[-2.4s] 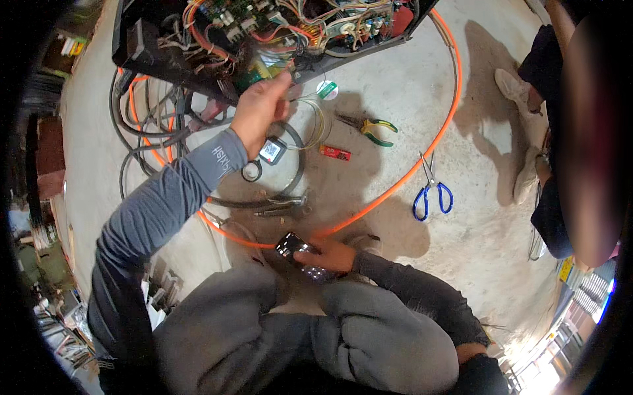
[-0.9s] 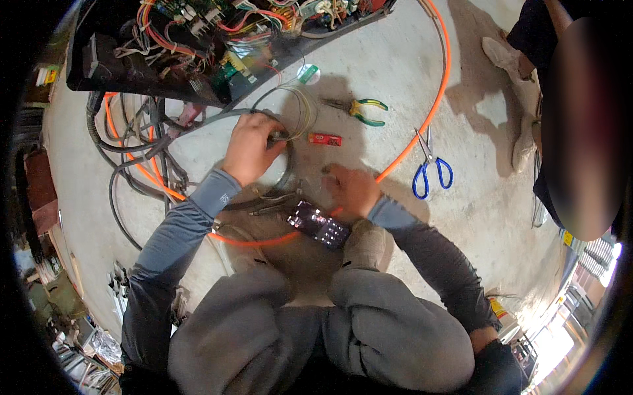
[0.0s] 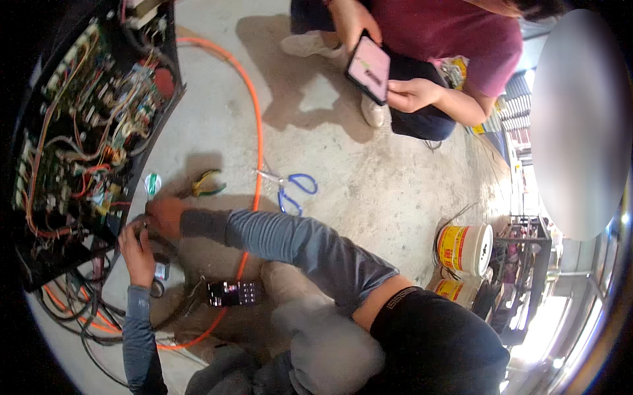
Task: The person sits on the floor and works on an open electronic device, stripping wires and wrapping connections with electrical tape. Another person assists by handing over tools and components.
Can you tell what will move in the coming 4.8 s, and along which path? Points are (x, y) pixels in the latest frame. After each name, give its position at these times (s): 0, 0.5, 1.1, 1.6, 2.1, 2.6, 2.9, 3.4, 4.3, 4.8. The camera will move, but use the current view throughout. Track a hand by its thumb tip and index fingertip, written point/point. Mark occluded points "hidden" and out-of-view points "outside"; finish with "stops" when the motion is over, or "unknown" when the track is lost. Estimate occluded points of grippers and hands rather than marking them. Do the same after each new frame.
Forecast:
small black module with QR label: (160, 271) (161, 261) (162, 247) hidden hidden hidden (157, 250) hidden hidden hidden
bundle of thin colored wires: (141, 219) (145, 216) (150, 209) (131, 217) (154, 206) (143, 207) (142, 216) (154, 222) (154, 218) (153, 215)
left hand: (142, 231)/(138, 226) (142, 227)/(145, 226) (138, 219)/(145, 220) (145, 227)/(125, 212) (154, 215)/(145, 202) (153, 214)/(154, 206) (112, 211)/(120, 202) (174, 226)/(162, 207) (159, 220)/(160, 212) (166, 222)/(167, 214)
right hand: (149, 226)/(152, 217) (154, 220)/(154, 215) (181, 207)/(179, 199) (169, 203)/(152, 204) (168, 223)/(167, 220) (162, 221)/(161, 213) (173, 188)/(170, 184) (176, 181)/(165, 184) (175, 229)/(170, 213) (177, 228)/(173, 215)

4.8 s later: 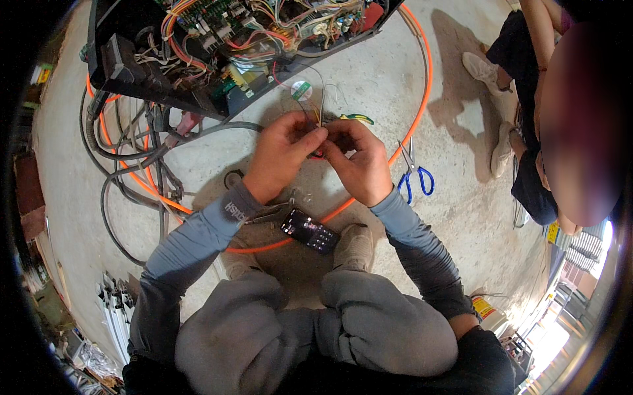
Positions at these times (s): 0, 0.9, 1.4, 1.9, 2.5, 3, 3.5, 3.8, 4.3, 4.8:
roll of black electrical tape: (233, 179) (233, 179) (233, 179) (233, 179) (233, 179) (240, 186) (347, 156) (345, 153) (339, 153) (332, 145)
bundle of thin colored wires: (320, 118) (301, 123) (289, 122) (164, 112) (246, 124) (237, 123) (290, 124) (291, 134) (283, 129) (288, 137)
left hand: (321, 133)/(321, 126) (307, 130)/(306, 119) (302, 131)/(306, 117) (178, 129)/(201, 101) (235, 104)/(253, 90) (226, 106)/(246, 90) (302, 142)/(311, 130) (320, 147)/(328, 139) (312, 161)/(315, 143) (302, 155)/(305, 149)
right hand: (325, 145)/(330, 131) (333, 132)/(333, 130) (324, 151)/(326, 139) (318, 169)/(316, 157) (278, 213)/(276, 204) (243, 205)/(238, 196) (364, 181)/(356, 159) (342, 184)/(347, 171) (330, 186)/(338, 165) (320, 174)/(335, 148)

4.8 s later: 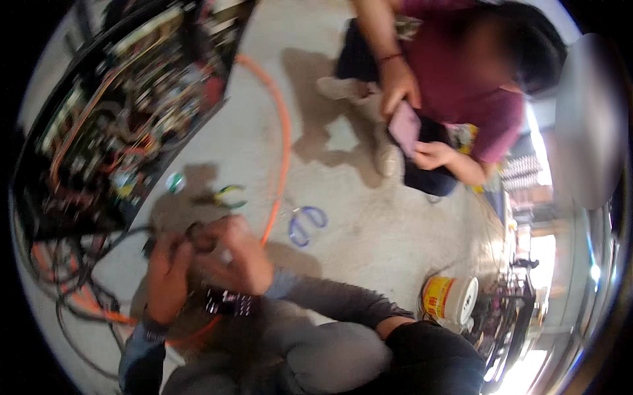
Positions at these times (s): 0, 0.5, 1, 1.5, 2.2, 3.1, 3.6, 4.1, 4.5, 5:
roll of black electrical tape: (200, 236) (187, 248) (190, 236) (188, 232) (204, 250) (217, 261) (211, 253) (207, 252) (207, 261) (203, 268)
bundle of thin colored wires: (170, 237) (176, 242) (180, 236) (186, 241) (178, 235) (177, 245) (176, 241) (179, 244) (181, 247) (177, 254)
left hand: (186, 248)/(188, 241) (197, 248)/(197, 241) (187, 246)/(199, 248) (200, 249)/(204, 246) (197, 243)/(195, 236) (201, 247)/(204, 245) (202, 250)/(201, 242) (205, 253)/(205, 246) (208, 257)/(208, 249) (207, 259)/(206, 250)
right hand: (205, 259)/(207, 235) (213, 248)/(209, 238) (207, 235)/(208, 221) (204, 236)/(207, 204) (209, 235)/(209, 229) (232, 262)/(226, 234) (225, 250)/(219, 226) (223, 251)/(219, 236) (224, 252)/(222, 241) (223, 255)/(219, 247)

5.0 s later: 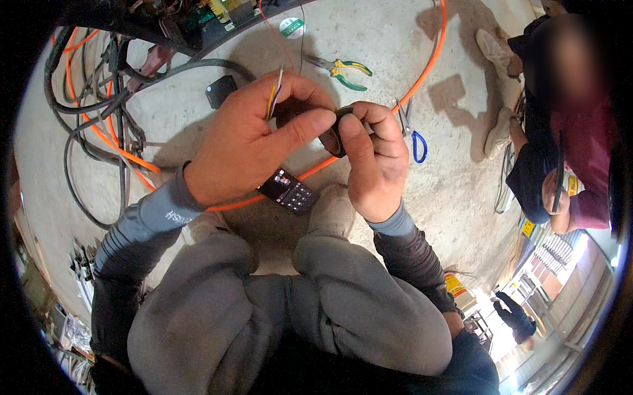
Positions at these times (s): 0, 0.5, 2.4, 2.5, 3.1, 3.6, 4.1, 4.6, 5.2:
roll of black electrical tape: (336, 132) (334, 105) (334, 107) (333, 105) (330, 95) (326, 100) (334, 122) (314, 116) (335, 127)
bundle of thin colored wires: (274, 96) (276, 101) (287, 113) (286, 111) (289, 103) (312, 85) (313, 94) (289, 94) (293, 108)
left hand: (319, 123)/(322, 109) (321, 114)/(317, 117) (320, 127)/(316, 120) (319, 126)/(316, 121) (327, 105)/(330, 116) (315, 127)/(321, 110) (303, 136)/(311, 120) (310, 133)/(301, 97) (304, 116)/(310, 99)
right hand: (342, 128)/(342, 115) (332, 129)/(342, 104) (333, 142)/(339, 121) (334, 141)/(340, 120) (332, 139)/(339, 122) (333, 132)/(343, 122) (336, 142)/(348, 92) (333, 134)/(339, 108) (329, 151)/(343, 136)

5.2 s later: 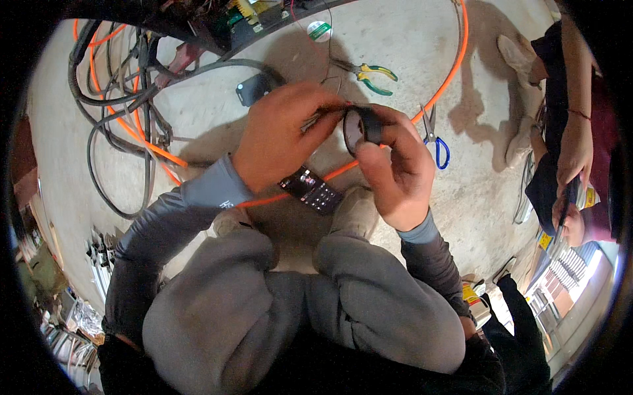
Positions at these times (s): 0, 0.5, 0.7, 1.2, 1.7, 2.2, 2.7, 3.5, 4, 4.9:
roll of black electrical tape: (362, 130) (358, 146) (352, 152) (348, 139) (365, 128) (373, 141) (357, 140) (365, 134) (366, 122) (355, 117)
bundle of thin colored wires: (322, 111) (337, 90) (331, 88) (331, 89) (309, 85) stops
left hand: (332, 118)/(338, 102) (339, 128)/(343, 122) (339, 128)/(341, 128) (333, 130)/(330, 126) (348, 152)/(354, 140) (353, 127)/(349, 117) (343, 129)/(351, 119) (352, 130)/(349, 124) (346, 136)/(349, 121) (338, 141)/(342, 126)
right hand: (356, 153)/(369, 140) (347, 173)/(371, 163) (345, 175)/(362, 166) (355, 169)/(363, 145) (375, 126)/(359, 127) (376, 145)/(371, 155) (361, 162)/(370, 156) (359, 149)/(373, 130) (366, 142)/(369, 130) (358, 146)/(357, 125)

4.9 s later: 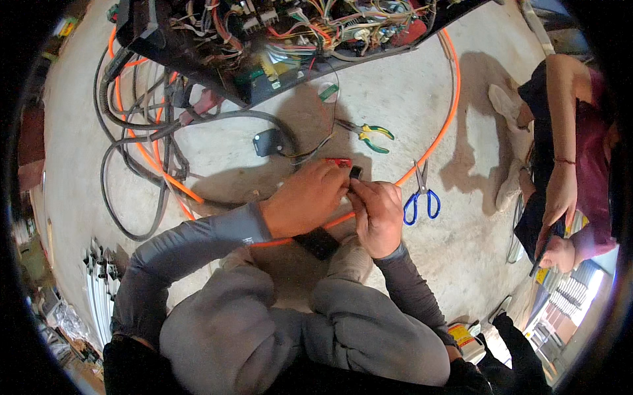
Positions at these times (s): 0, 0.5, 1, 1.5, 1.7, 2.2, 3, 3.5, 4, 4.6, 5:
roll of black electrical tape: (355, 175) (361, 183) (398, 181) (460, 170) (432, 169) (383, 169) (340, 170) (329, 172) (320, 170) (331, 170) (318, 183)
small black module with QR label: (268, 142) (272, 142) (291, 115) (123, 120) (183, 137) (238, 153) (262, 161) stops
bundle of thin colored wires: (315, 150) (312, 141) (380, 55) hidden hidden hidden hidden (313, 122) stops
left hand: (339, 195)/(343, 182) (278, 152)/(272, 127) (276, 114)/(291, 93) (39, 90)/outside (298, 50)/(354, 45) (402, 156)/(403, 132) (259, 157)/(256, 136) (317, 176)/(313, 185) (313, 170)/(316, 179) (317, 179)/(319, 187) (314, 174)/(322, 180)
right hand: (356, 200)/(356, 182) (367, 193)/(369, 188) (410, 194)/(414, 187) (461, 174)/(453, 154) (382, 146)/(375, 143) (334, 148)/(329, 152) (328, 167)/(328, 162) (327, 184)/(331, 173) (323, 182)/(324, 172) (338, 171)/(344, 159) (323, 186)/(328, 166)

